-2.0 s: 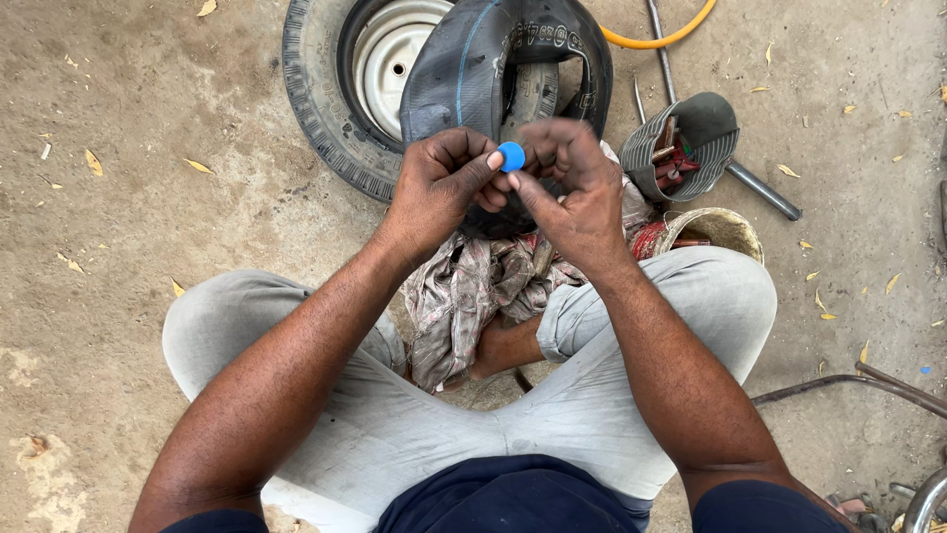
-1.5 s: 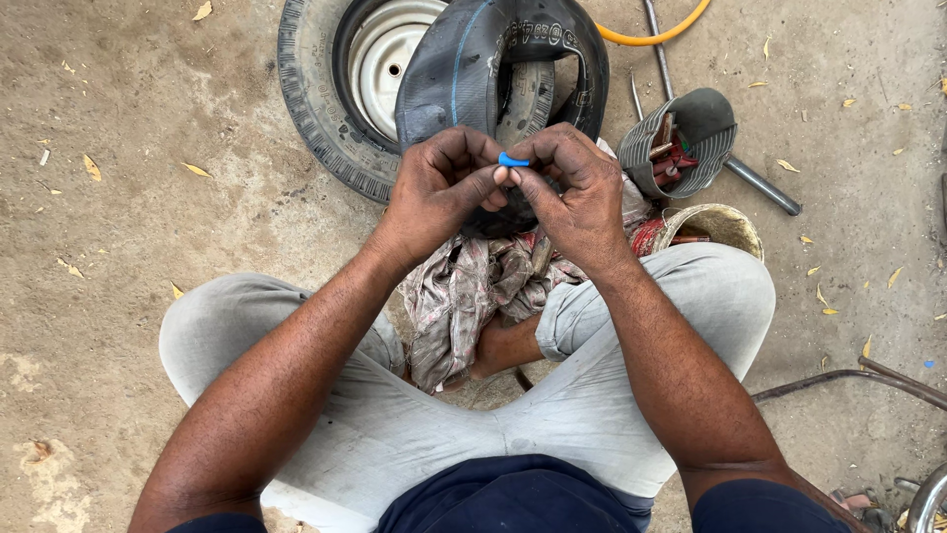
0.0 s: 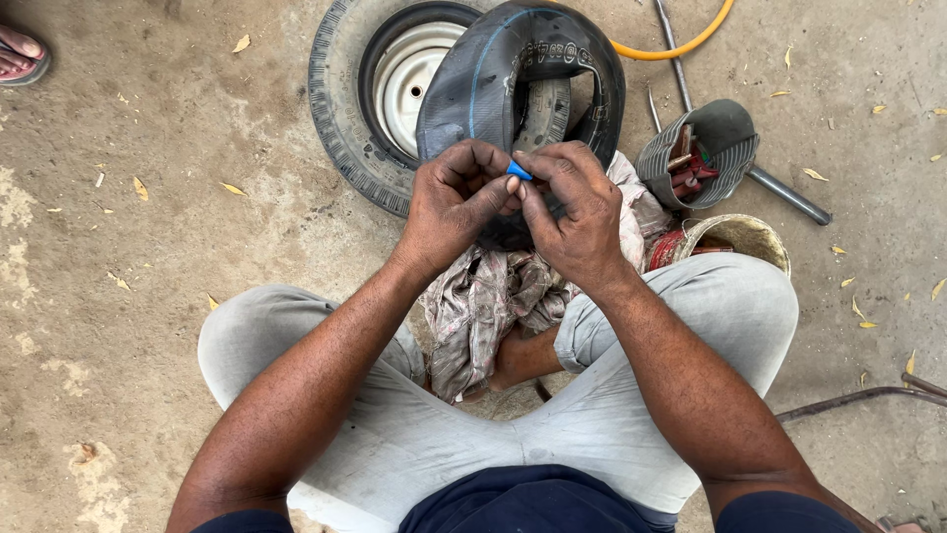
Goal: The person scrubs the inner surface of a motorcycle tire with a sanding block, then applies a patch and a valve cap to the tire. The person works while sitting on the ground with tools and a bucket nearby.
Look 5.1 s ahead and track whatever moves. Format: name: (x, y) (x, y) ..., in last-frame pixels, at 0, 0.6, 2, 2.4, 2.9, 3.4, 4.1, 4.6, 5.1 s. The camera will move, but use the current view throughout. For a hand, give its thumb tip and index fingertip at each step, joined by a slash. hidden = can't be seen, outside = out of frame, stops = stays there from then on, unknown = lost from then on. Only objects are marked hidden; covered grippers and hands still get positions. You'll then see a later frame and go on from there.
small round tire patch: (519, 170) (520, 187) (530, 185) (523, 185) (560, 157) (542, 163) (494, 148) (486, 155) (478, 157)
black rubber inner tube: (511, 107) (511, 107) (511, 107) (511, 107) (511, 107) (503, 131) (531, 108) (533, 103) (546, 113)
blue patch backing scrap: hidden hidden (524, 187) (516, 185) (399, 280) stops
left hand: (507, 178)/(506, 174) (514, 194)/(506, 187) (512, 190)/(516, 180) (508, 189)/(507, 181) (407, 207)/(412, 200) (433, 171)/(436, 115) (459, 180)/(472, 118) (466, 177)/(475, 116) (481, 158)/(477, 123)
right hand: (517, 184)/(517, 162) (530, 192)/(530, 181) (532, 191)/(535, 183) (523, 196)/(528, 191) (563, 168)/(567, 158) (551, 164)/(547, 152) (503, 146)/(502, 143) (494, 149)/(494, 148) (515, 142)/(519, 135)

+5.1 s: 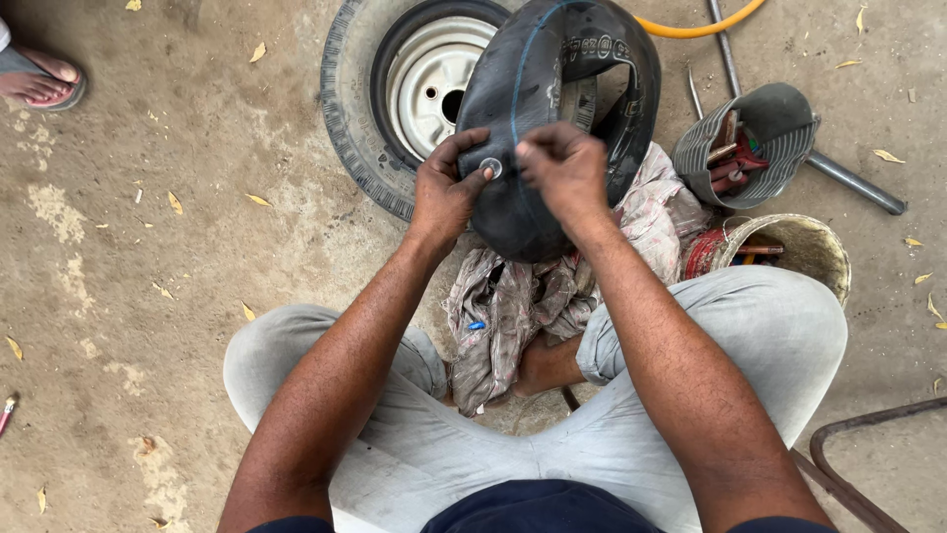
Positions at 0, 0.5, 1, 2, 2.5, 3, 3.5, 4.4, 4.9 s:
small round tire patch: (490, 167) (472, 168) (493, 170) (534, 174) stops
black rubber inner tube: (553, 124) (551, 126) (553, 152) (431, 98) stops
wooden sanding block: (574, 276) (574, 276) (574, 276) (574, 276) (574, 276) (574, 276) (568, 218) (709, 233) (720, 255)
left hand: (491, 171)/(485, 135) (477, 158)/(471, 141) (493, 177)/(481, 149) (512, 315)/(525, 293) (492, 286)/(498, 253) (480, 282)/(481, 243) (467, 307)/(472, 270) (457, 289)/(458, 252) (474, 288)/(481, 250)
right hand: (525, 152)/(530, 144) (523, 165)/(531, 156) (534, 161)/(542, 159) (544, 204)/(546, 170) outside/(883, 127) outside (587, 214)/(583, 190) (671, 249)/(715, 247) (681, 250)/(704, 241)

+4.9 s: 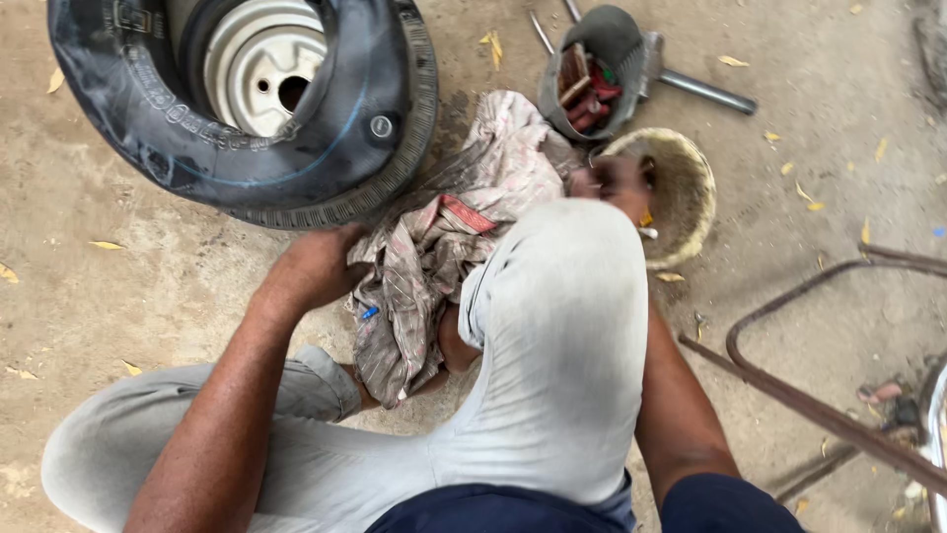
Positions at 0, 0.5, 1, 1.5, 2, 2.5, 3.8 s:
black rubber inner tube: (229, 67) (229, 67) (229, 67) (229, 67) (229, 67) (229, 67) (304, 108)
wooden sanding block: (614, 175) (657, 159) stops
grey ribbed tool container: (593, 74) (603, 62) (500, 23) (509, 8) stops
long red-handled screwdriver: (543, 36) (543, 36) (543, 36) (585, 89) (576, 92) (594, 118) (463, 203)
left hand: (368, 272)/(369, 229) (361, 262)/(355, 227) (370, 264)/(365, 231) (370, 258)/(365, 228) (369, 257)/(362, 232) (359, 236)/(361, 212) (372, 171)/(345, 165)
right hand: (576, 179)/(595, 165) (558, 126)/(593, 113) (532, 43)/(549, 23) (587, 133)/(610, 118) (586, 146)/(617, 129) (577, 190)/(594, 179) (482, 243)/(492, 249)

